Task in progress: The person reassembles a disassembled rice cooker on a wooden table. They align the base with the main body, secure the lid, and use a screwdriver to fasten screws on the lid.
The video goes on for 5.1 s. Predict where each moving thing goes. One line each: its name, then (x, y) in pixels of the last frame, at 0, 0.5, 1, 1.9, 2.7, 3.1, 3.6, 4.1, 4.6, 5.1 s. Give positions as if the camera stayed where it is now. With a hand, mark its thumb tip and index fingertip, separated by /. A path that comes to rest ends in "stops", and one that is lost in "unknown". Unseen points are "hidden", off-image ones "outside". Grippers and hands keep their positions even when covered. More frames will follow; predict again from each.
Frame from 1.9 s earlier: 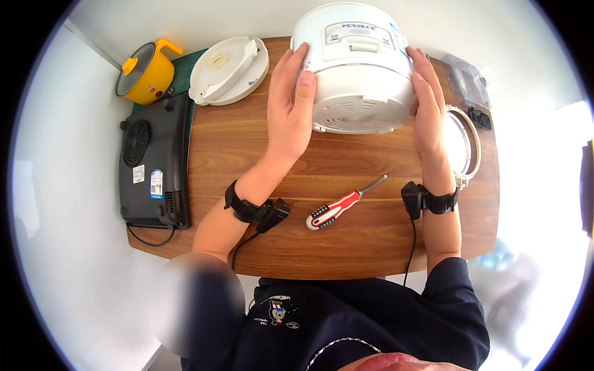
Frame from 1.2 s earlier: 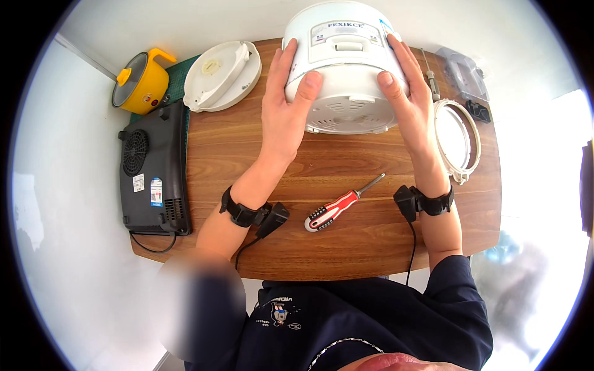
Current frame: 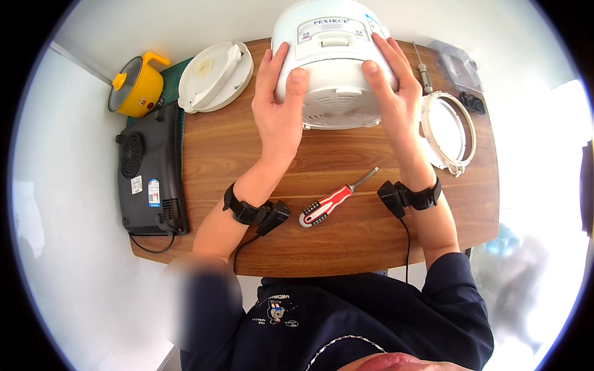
white rice cooker body: (332, 65) (335, 62) (336, 63) (343, 69) (302, 66) (352, 67) (372, 73) (346, 63) (339, 66) (341, 74)
left hand: (299, 71)/(286, 49) (339, 71)/(285, 36) (344, 72)/(293, 35) (255, 53)/(290, 41) (254, 55)/(286, 43) (279, 40)/(308, 36) (299, 52)/(318, 44) (275, 48)/(300, 39) (271, 57)/(291, 47) (272, 60)/(295, 58)
right hand: (361, 67)/(375, 38) (356, 71)/(375, 32) (361, 71)/(377, 35) (431, 56)/(408, 38) (430, 83)/(387, 47) (422, 72)/(410, 51) (442, 70)/(410, 53) (411, 66)/(388, 52) (404, 78)/(386, 59) (406, 82)/(388, 66)

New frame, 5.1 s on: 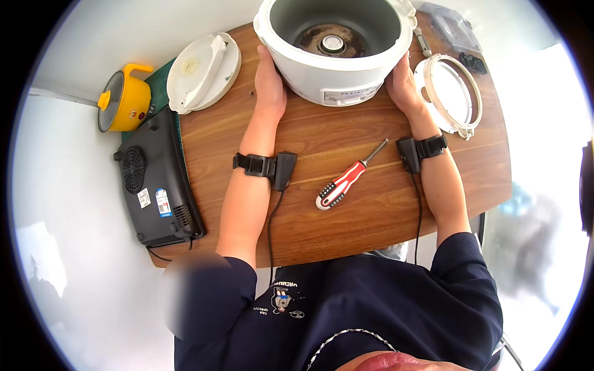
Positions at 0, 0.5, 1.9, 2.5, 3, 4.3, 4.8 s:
white rice cooker body: (332, 48) (337, 54) (333, 44) (348, 39) (372, 21) (287, 12) (295, 19)
left hand: (258, 46)/(281, 40) (262, 44)/(278, 36) (255, 44)/(283, 36) (271, 46)/(290, 30) (331, 45)/(294, 18) (228, 29)/(238, 24) (208, 79)/(216, 74)
right hand: (402, 48)/(380, 33) (401, 46)/(376, 32) (399, 49)/(377, 36) (401, 55)/(385, 40) (430, 30)/(411, 22) (339, 41)/(351, 10) (439, 106)/(447, 90)

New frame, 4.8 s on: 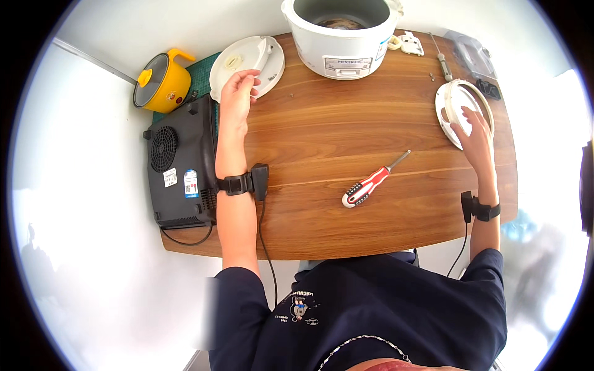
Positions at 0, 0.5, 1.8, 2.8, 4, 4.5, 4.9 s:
curved white lid handle: (261, 58) (261, 58) (256, 65) (293, 41) (353, 82) (387, 65) (469, 61)
cream plastic ring: (469, 111) (477, 102) (453, 102) (452, 91) stops
small metal screw: (292, 96) (292, 96) (292, 96) hidden hidden hidden (305, 87)
left hand: (251, 77)/(258, 73) (300, 91)/(307, 95) (261, 82)/(250, 69) (280, 82)/(281, 73) (287, 87)/(292, 82) (285, 99)/(291, 94) (292, 100)/(297, 98)
right hand: (456, 125)/(463, 110) (460, 121)/(465, 107) (445, 129)/(446, 114) (291, 61)/(302, 43) (351, 108)/(351, 82) (380, 88)/(378, 63) (469, 60)/(464, 40)

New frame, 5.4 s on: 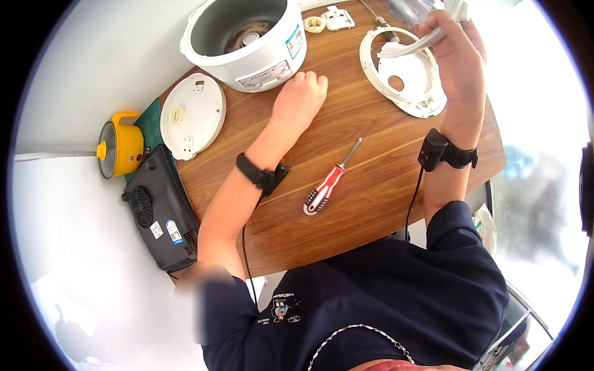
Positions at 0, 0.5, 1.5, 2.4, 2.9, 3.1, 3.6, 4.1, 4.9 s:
curved white lid handle: (432, 35) (444, 36) (373, 56) (334, 76) (327, 82) (328, 81) (353, 64) (364, 56) (366, 54)
small metal screw: (317, 76) (330, 78) stops
bunch of small metal screws: hidden hidden (229, 122) (232, 118) (232, 118) (232, 118) (231, 119) (227, 123) (265, 123)
left hand: (310, 92)/(313, 88) (288, 105)/(282, 98) (236, 125)/(225, 125) (236, 119)/(239, 106) (238, 117)/(241, 110) (238, 116)/(242, 110) (238, 117)/(240, 112) (236, 122)/(237, 117) (272, 121)/(272, 116)
right hand: (446, 18)/(434, 14) (461, 20)/(444, 6) (374, 37)/(357, 13) (323, 72)/(311, 45) (315, 80)/(303, 53) (315, 79)/(304, 53) (342, 55)/(329, 29) (358, 38)/(345, 18) (361, 39)/(347, 17)

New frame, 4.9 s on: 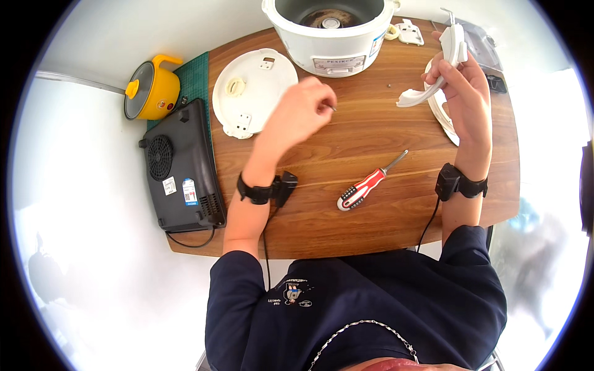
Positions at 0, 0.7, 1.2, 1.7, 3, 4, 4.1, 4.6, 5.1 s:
round white cooker lid: (254, 92) (257, 87) (213, 73) (243, 32) (324, 40) (337, 38) (343, 36) (337, 21) (373, 18)
curved white lid handle: (442, 77) (450, 79) (431, 84) (402, 60) (389, 47) (412, 49) (418, 49) (411, 36) hidden
bunch of small metal screws: (330, 108) (353, 108) stops
left hand: (329, 108)/(330, 103) (295, 106)/(284, 99) (161, 117)/(178, 109) (130, 131)/(170, 65) (306, 126)/(282, 87) (387, 133)/(308, 45) (393, 137)/(318, 46) (369, 103)/(317, 50) (348, 103)/(358, 66)
right hand: (444, 63)/(432, 38) (453, 63)/(441, 38) (431, 70)/(417, 38) (426, 37)/outside (384, 35)/(403, 4) (437, 13)/outside (444, 13)/outside (441, 16)/outside (439, 59)/(405, 6)

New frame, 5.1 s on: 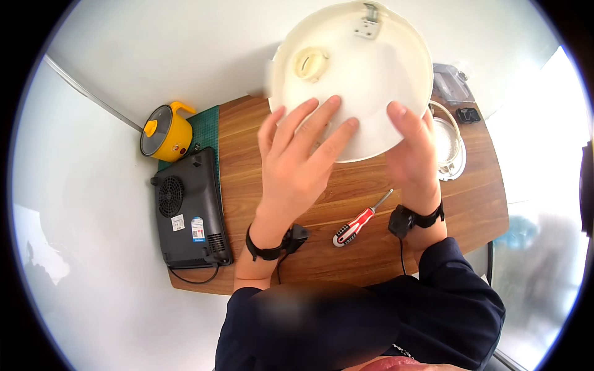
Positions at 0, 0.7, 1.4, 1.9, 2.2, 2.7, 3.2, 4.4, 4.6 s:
round white cooker lid: (351, 82) (294, 182) (298, 189) stops
red and white screwdriver: (359, 223) (359, 223) (359, 223) (407, 156) (407, 171) (402, 181) (376, 168) stops
left hand: (336, 148)/(341, 119) (241, 136)/(266, 137) (267, 146)/(283, 148) (266, 146)/(282, 149) (266, 146)/(281, 150) (266, 145)/(282, 147) stops
right hand: (393, 105)/(374, 68) (323, 173)/(300, 150) (367, 218)/(360, 199) (408, 157)/(416, 135) (420, 174)/(430, 166) (416, 188)/(410, 165) (376, 172)/(377, 158) (367, 162)/(372, 160) (367, 162)/(371, 161)

